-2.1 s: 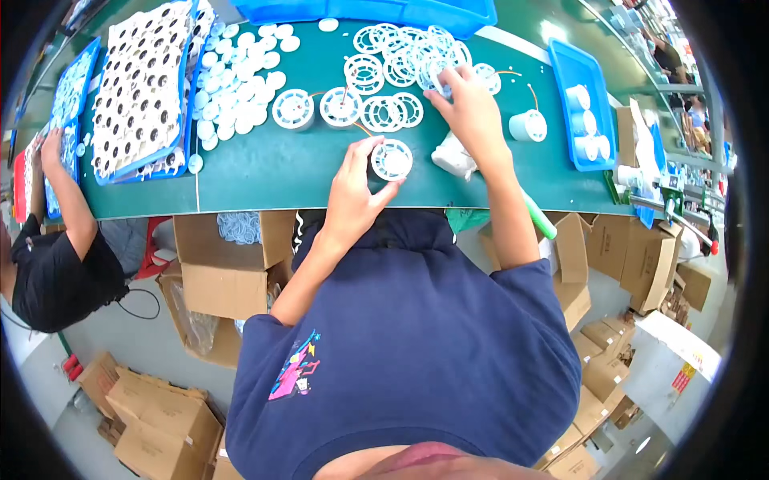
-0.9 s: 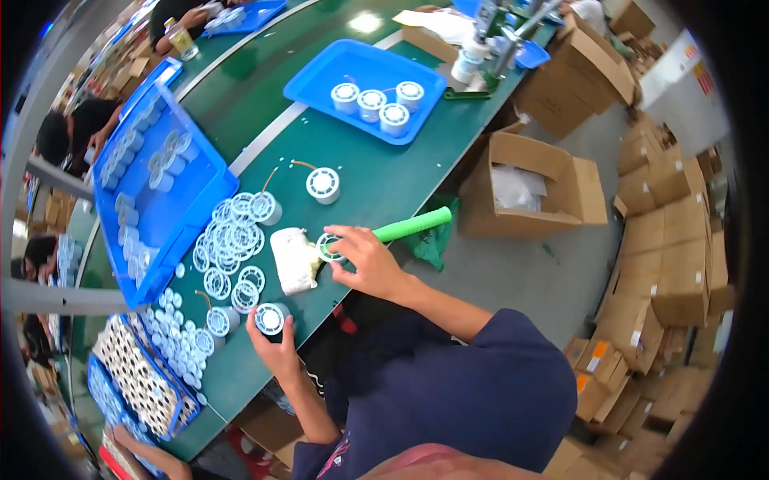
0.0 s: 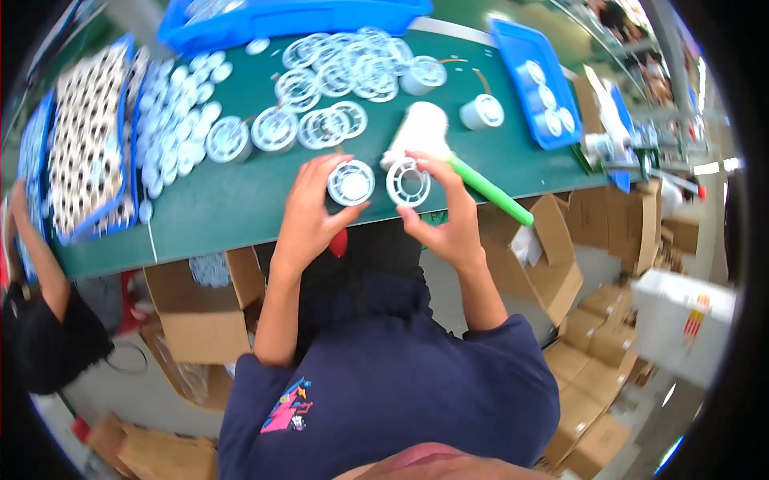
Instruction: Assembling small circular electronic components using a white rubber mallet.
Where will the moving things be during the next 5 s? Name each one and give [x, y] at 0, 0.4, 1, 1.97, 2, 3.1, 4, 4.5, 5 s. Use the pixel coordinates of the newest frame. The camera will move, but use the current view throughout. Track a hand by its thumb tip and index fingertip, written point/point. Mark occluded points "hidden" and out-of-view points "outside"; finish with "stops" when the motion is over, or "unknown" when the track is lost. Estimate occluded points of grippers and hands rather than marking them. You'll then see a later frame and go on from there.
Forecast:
white mallet with green handle: [452, 162] [452, 162] [452, 162] [445, 188] [449, 187] [422, 210] [479, 194] [501, 163] [482, 146]
white cylindrical component with wire: [351, 184] [352, 185] [354, 183] [351, 184] [352, 182] hidden [366, 183] [452, 124] [452, 124]
white slotted plastic ring: [408, 182] [349, 185] [354, 183] [351, 184] [352, 183] hidden [371, 183] [458, 122] [458, 122]
left hand: [359, 204]/[347, 160] [360, 207]/[346, 158] [357, 207]/[341, 154] [364, 204]/[346, 154] [363, 203]/[345, 154] [357, 197]/[328, 147] [364, 206]/[352, 164] [435, 161]/[423, 128] [204, 166]/[179, 152]
right hand: [402, 208]/[419, 162] [363, 208]/[355, 157] [364, 204]/[350, 156] [468, 178]/[450, 174] [466, 169]/[445, 170] [402, 228]/[397, 169] [469, 192]/[479, 176] [487, 164]/[519, 154] [489, 147]/[498, 139]

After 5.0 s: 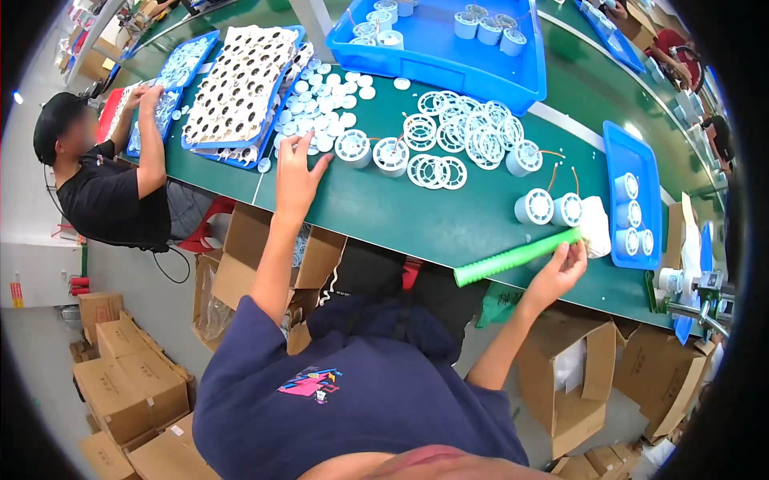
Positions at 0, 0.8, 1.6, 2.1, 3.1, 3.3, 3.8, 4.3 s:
white mallet with green handle: [560, 241] [559, 239] [559, 239] [559, 239] [559, 239] [559, 239] [568, 244] [476, 248]
white cylindrical component with wire: [390, 156] [390, 156] [390, 157] [388, 200] stops
white slotted plastic ring: [433, 172] [433, 172] [432, 172] [456, 184] [396, 201] stops
small white plastic disc: hidden [419, 215] [391, 154] [386, 200] [391, 200] stops
left hand: [326, 157]/[311, 137] [410, 216]/[412, 211] [413, 171]/[379, 137] [408, 227]/[388, 174] [406, 226]/[400, 184] [413, 234]/[401, 174] [398, 225]/[389, 182] [409, 226]/[397, 179]
right hand: [566, 245]/[578, 241] [413, 230]/[428, 203] [427, 173]/[438, 150] [446, 203]/[465, 169] [393, 224]/[403, 182] [432, 219]/[456, 179] [556, 242]/[588, 241] [468, 245]/[469, 248]

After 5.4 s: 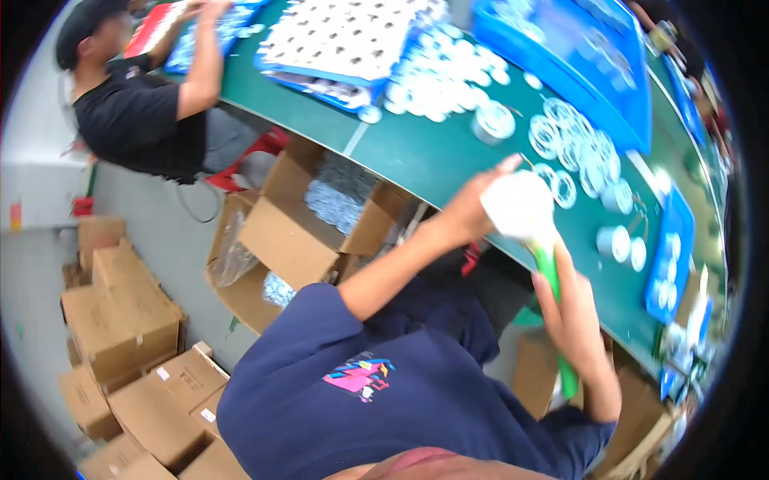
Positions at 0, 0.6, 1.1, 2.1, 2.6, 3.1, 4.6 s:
white mallet with green handle: [542, 250] [548, 289] [558, 278] [614, 292] stops
white cylindrical component with wire: hidden [518, 204] [514, 201] [607, 231] stops
white cylindrical component with wire: [493, 122] [493, 122] [493, 122] [493, 122] [492, 133] [490, 199] [506, 205]
white slotted plastic ring: hidden [522, 204] [518, 201] [611, 232] stops
small white plastic disc: hidden [522, 204] [518, 201] [611, 232] stops
left hand: [520, 211]/[531, 183] [516, 231]/[517, 160] [503, 223]/[507, 179] [573, 248]/[578, 204] [495, 158]/[483, 113] [490, 224]/[492, 175] [499, 218]/[505, 184]
right hand: [540, 281]/[554, 234] [535, 293]/[542, 274] [545, 287]/[552, 262] [614, 294]/[623, 294] [526, 217]/[531, 198] [470, 98]/[471, 84] [561, 204]/[566, 196]

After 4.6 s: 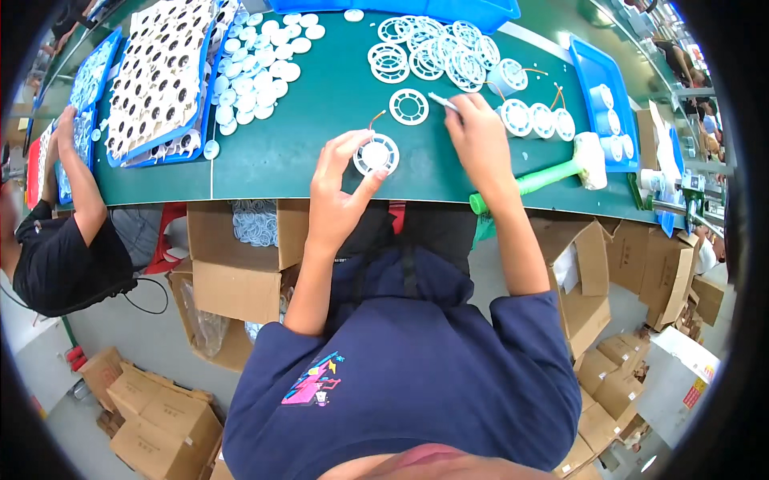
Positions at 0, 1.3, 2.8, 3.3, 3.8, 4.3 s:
white mallet with green handle: [561, 170] [561, 170] [602, 199] [520, 192] [487, 164] [472, 241]
white cylindrical component with wire: [376, 156] [423, 161] [429, 157] stops
white slotted plastic ring: [445, 103] [425, 158] [431, 156] stops
small white plastic disc: [376, 155] [425, 159] [431, 156] stops
left hand: [381, 170]/[367, 134] [422, 180]/[406, 130] [435, 180]/[417, 136] [438, 178]/[418, 130] [443, 179]/[408, 126] [438, 177]/[393, 125]
right hand: [449, 117]/[451, 105] [423, 189]/[440, 141] [582, 211]/[597, 181] [515, 199]/[510, 181] [497, 180]/[490, 142] [476, 262]/[482, 212]

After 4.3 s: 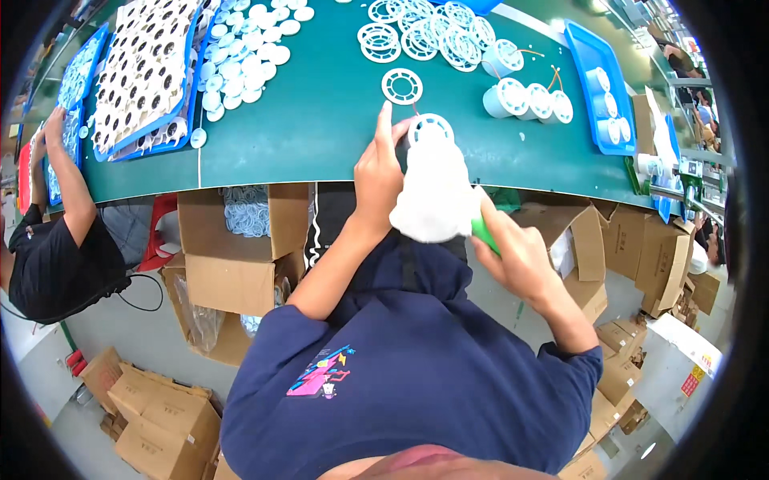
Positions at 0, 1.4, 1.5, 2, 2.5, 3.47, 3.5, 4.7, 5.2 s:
white mallet with green handle: [471, 221] [555, 148] [555, 146] [564, 151] stops
white cylindrical component with wire: [429, 133] [491, 125] stops
white cylindrical component with wire: [502, 59] [502, 59] [499, 55] [370, 99] [362, 117] [361, 114] [359, 115] [363, 121] [364, 120]
white slotted plastic ring: [430, 132] [501, 124] stops
white slotted plastic ring: [402, 86] [402, 86] [402, 86] [402, 86] [402, 86] [407, 85] [406, 87] [363, 120] [365, 119]
small white plastic disc: [430, 132] [501, 124] stops
small white plastic disc: outside outside outside outside [352, 33] [364, 117] stops
left hand: [433, 156]/[385, 103] [482, 67]/[512, 32] [485, 71]/[509, 42] [379, 120]/[382, 69] [379, 135]/[355, 93] [378, 136]/[353, 94] [376, 135]/[355, 95] [374, 141]/[335, 97] [379, 138]/[338, 100]
right hand: [475, 244]/[481, 191] [541, 152]/[562, 149] [550, 152]/[564, 148] [472, 56]/[467, 38] [344, 7]/outside [403, 102]/[411, 86] [402, 104]/[411, 90] [352, 141]/[366, 96] [347, 135]/[375, 95]

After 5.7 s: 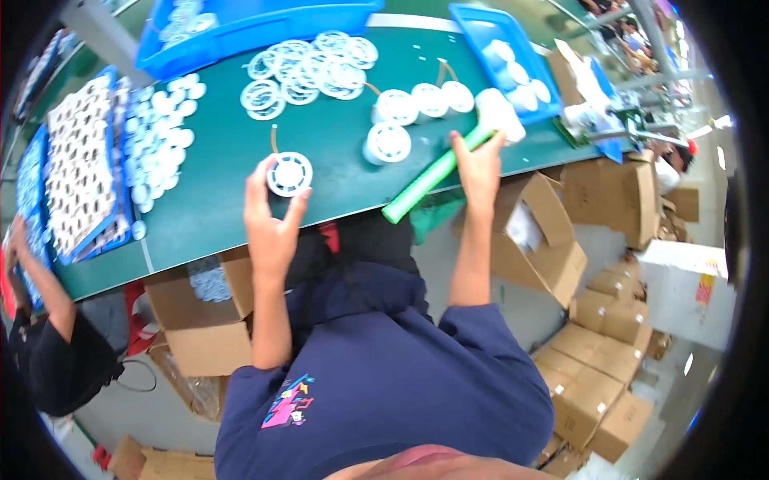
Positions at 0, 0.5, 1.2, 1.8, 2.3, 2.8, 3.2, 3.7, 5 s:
white mallet with green handle: [471, 140] [405, 189] [358, 134] [408, 234] [418, 219] [456, 134] [430, 135] stops
white cylindrical component with wire: [428, 101] [428, 101] [428, 101] [428, 101] [428, 101] [428, 101] hidden hidden [550, 102]
white cylindrical component with wire: [395, 109] [395, 109] [395, 109] [395, 109] [395, 109] [395, 109] [410, 87] [555, 59] [535, 81]
white cylindrical component with wire: [288, 174] [306, 167] [311, 166] [309, 170] [301, 175] [330, 158] [367, 142] [358, 147] [445, 5]
white slotted plastic ring: [430, 100] [430, 100] [430, 100] [430, 100] [430, 100] [430, 100] hidden hidden [551, 101]
white slotted plastic ring: [398, 107] [398, 107] [398, 107] [398, 107] [398, 107] [398, 107] [411, 86] [555, 56] [537, 78]
white slotted plastic ring: [288, 174] [303, 167] [309, 165] [308, 169] [300, 175] [334, 157] [372, 142] [364, 147] [449, 2]
small white plastic disc: [398, 107] [398, 107] [398, 107] [398, 107] [398, 107] [398, 107] [411, 86] [555, 56] [537, 78]
small white plastic disc: [288, 174] [296, 170] [302, 169] [301, 173] [299, 176] [338, 156] [377, 142] [369, 146] [438, 2]
left hand: [300, 191]/[269, 159] [321, 187]/[290, 149] [332, 182]/[265, 143] [327, 184]/[258, 150] [313, 195]/[264, 149] [354, 181]/[306, 125] [382, 157]/[380, 106] [368, 169]/[357, 124] [458, 19]/outside
right hand: [455, 137]/[494, 131] [395, 207]/[391, 179] [335, 170]/[322, 138] [393, 259]/[376, 212] [403, 226]/[407, 192] [445, 134]/[484, 97] [397, 108]/[409, 69] [534, 58]/[551, 47] [537, 102]/[552, 97]

